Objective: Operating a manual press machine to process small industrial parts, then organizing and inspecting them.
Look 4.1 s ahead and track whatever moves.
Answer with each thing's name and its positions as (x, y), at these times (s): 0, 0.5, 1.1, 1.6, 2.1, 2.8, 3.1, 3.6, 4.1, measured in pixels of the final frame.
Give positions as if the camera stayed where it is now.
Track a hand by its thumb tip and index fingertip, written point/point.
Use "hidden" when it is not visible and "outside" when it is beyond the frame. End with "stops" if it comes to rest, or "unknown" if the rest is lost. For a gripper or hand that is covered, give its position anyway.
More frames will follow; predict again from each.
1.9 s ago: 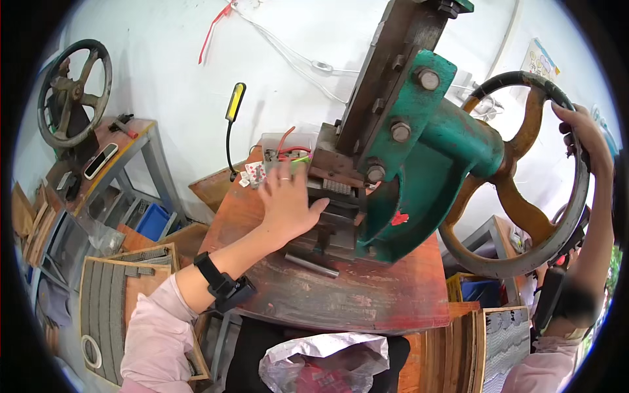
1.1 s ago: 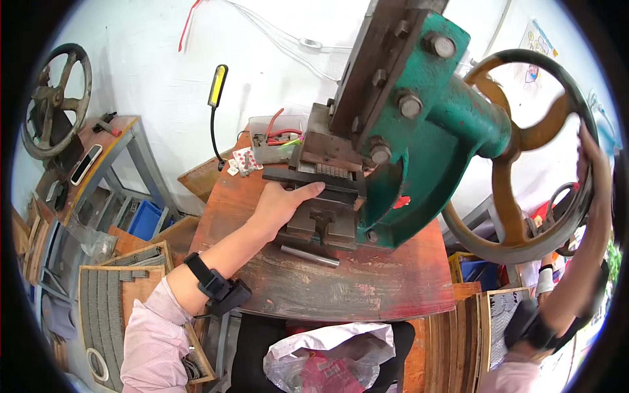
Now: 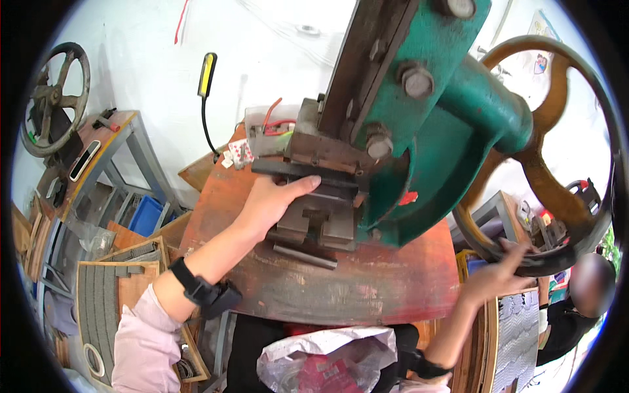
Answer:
large handwheel with orange spokes: (534, 145) (524, 134) (528, 138) stops
dark flat bar: (304, 174) (300, 165) (296, 179) (228, 236) stops
steel cylindrical rod: (305, 256) (305, 256) (305, 256) (305, 256) (305, 256) (302, 254) (350, 277) (336, 291) (328, 302)
stack of small gray metal parts: (330, 161) (330, 161) (330, 161) (326, 162) (284, 333) (291, 292) (293, 298) stops
left hand: (316, 176)/(311, 172) (299, 167)/(274, 142) (280, 186)/(274, 152) (326, 175)/(310, 146) (284, 333)/(275, 316) (299, 302)/(289, 268) (306, 311)/(296, 275) (305, 312)/(293, 275) (303, 313)/(294, 280)
right hand: (533, 245)/(539, 241) (586, 103)/(592, 113) (586, 109)/(594, 129) unknown

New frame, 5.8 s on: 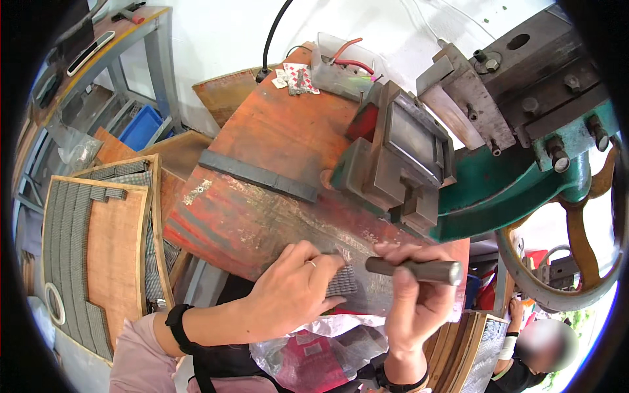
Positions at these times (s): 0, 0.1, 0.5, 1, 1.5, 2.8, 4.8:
steel cylindrical rod: (413, 269) (420, 266) (381, 281) (367, 266) (384, 255) (129, 263) (129, 263)
stack of small gray metal parts: (340, 281) (339, 281) (332, 283) (329, 282) (334, 278) (340, 279) outside
left hand: (337, 302)/(338, 263) (332, 306)/(338, 247) (325, 305)/(314, 220) (325, 301)/(312, 221) (328, 294)/(327, 230) (336, 287)/(339, 240) unknown
right hand: (386, 267)/(402, 249) (397, 270)/(419, 247) (353, 275)/(371, 256) (345, 268)/(353, 259) (375, 265)/(388, 245) (327, 291)/(314, 236) outside

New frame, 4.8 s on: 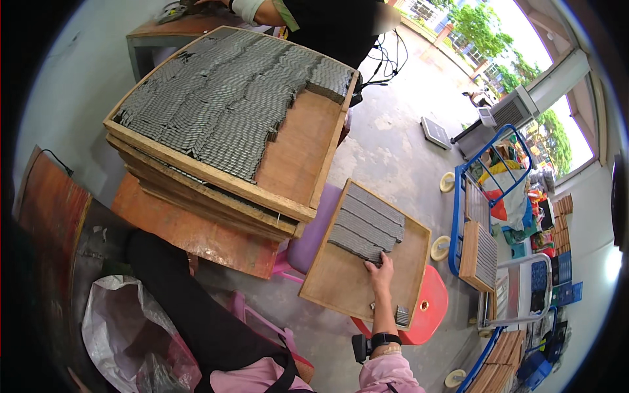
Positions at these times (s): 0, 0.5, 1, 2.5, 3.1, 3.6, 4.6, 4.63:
right hand: (367, 261)/(383, 251) (369, 242)/(382, 233) unknown

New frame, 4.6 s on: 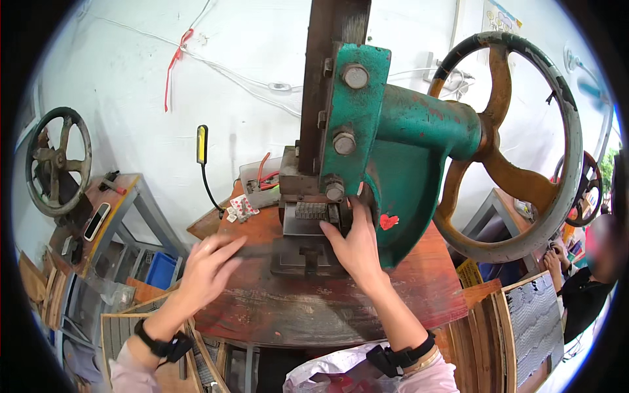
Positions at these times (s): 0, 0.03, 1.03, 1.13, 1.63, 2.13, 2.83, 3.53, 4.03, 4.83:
dark flat bar: (252, 252) (270, 239) (304, 218) (304, 218) (306, 217) (302, 217) stops
left hand: (239, 267)/(241, 248) (248, 256)/(250, 237) (305, 221)/(291, 201) (305, 221)/(292, 201) (307, 222)/(297, 202) (310, 223)/(299, 203) (308, 221)/(290, 216) (309, 221)/(300, 212) (309, 222)/(299, 212) (296, 216)/(247, 200)
right hand: (325, 225)/(352, 193) (327, 230)/(353, 198) (473, 268)/(494, 236) (495, 260)/(511, 234) (551, 121)/(559, 96) (529, 72)/(541, 56) (557, 158)/(558, 170) (549, 178)/(543, 187) (568, 108)/(570, 129) (532, 53)/(543, 77)

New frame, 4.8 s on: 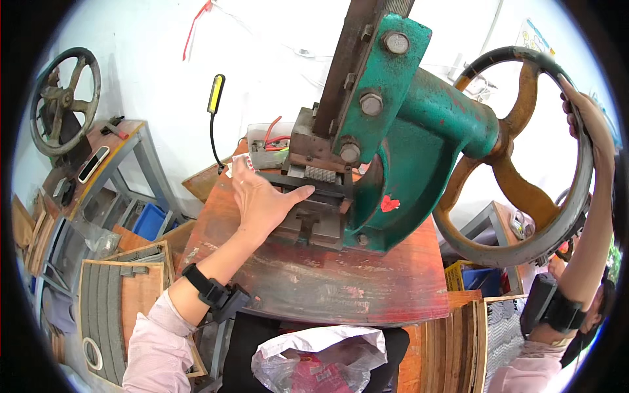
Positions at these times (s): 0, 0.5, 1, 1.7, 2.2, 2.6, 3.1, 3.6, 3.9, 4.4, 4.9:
dark flat bar: (300, 184) (263, 261) (264, 255) stops
steel cylindrical rod: hidden hidden hidden (154, 317) (154, 317) (160, 307) (246, 344) (287, 280) (266, 265) (263, 263) (264, 277)
stack of small gray metal parts: (320, 174) (320, 174) (319, 175) (255, 315) (171, 336) (123, 323) (204, 289) (261, 294) stops
left hand: (298, 181)/(251, 157) (260, 248)/(249, 219) (320, 189)/(313, 166) (266, 321)/(244, 310) (193, 344)/(168, 330) (145, 331)/(118, 318) (233, 305)/(200, 281) (278, 303)/(251, 285) stops
right hand: (561, 79)/(566, 104) (552, 81)/(562, 107) (555, 77)/(566, 101) (256, 308)/(258, 292) (192, 303)/(189, 299) (157, 327)/(154, 320) (252, 340)/(254, 328) (290, 288)/(300, 267) (271, 274)/(276, 253) (275, 276)/(281, 254) (279, 288)/(286, 267)

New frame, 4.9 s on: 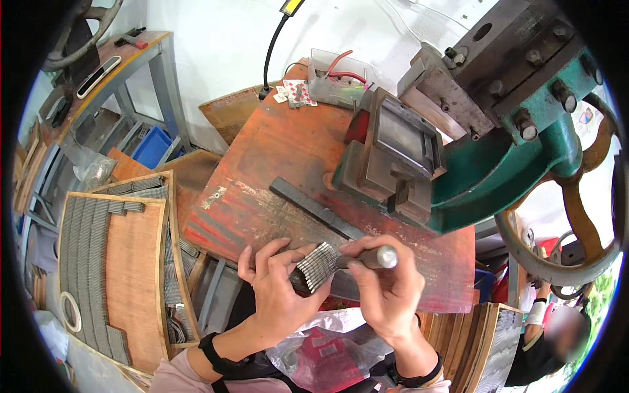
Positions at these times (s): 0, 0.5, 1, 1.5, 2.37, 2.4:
steel cylindrical rod: (367, 259) (356, 254) (343, 264) (367, 279) (114, 294) (114, 294)
stack of small gray metal parts: (316, 267) (315, 267) (316, 266) (308, 268) (263, 257) (288, 259)
left hand: (325, 275)/(301, 252) (326, 274)/(300, 250) (327, 274)/(303, 249) (316, 277)/(290, 250) (268, 278)/(248, 231) (290, 280)/(275, 235)
right hand: (350, 264)/(368, 239) (336, 261)/(349, 236) (336, 264)/(346, 241) (372, 266)/(382, 245) (242, 306)/(242, 289) (282, 305)/(285, 294)

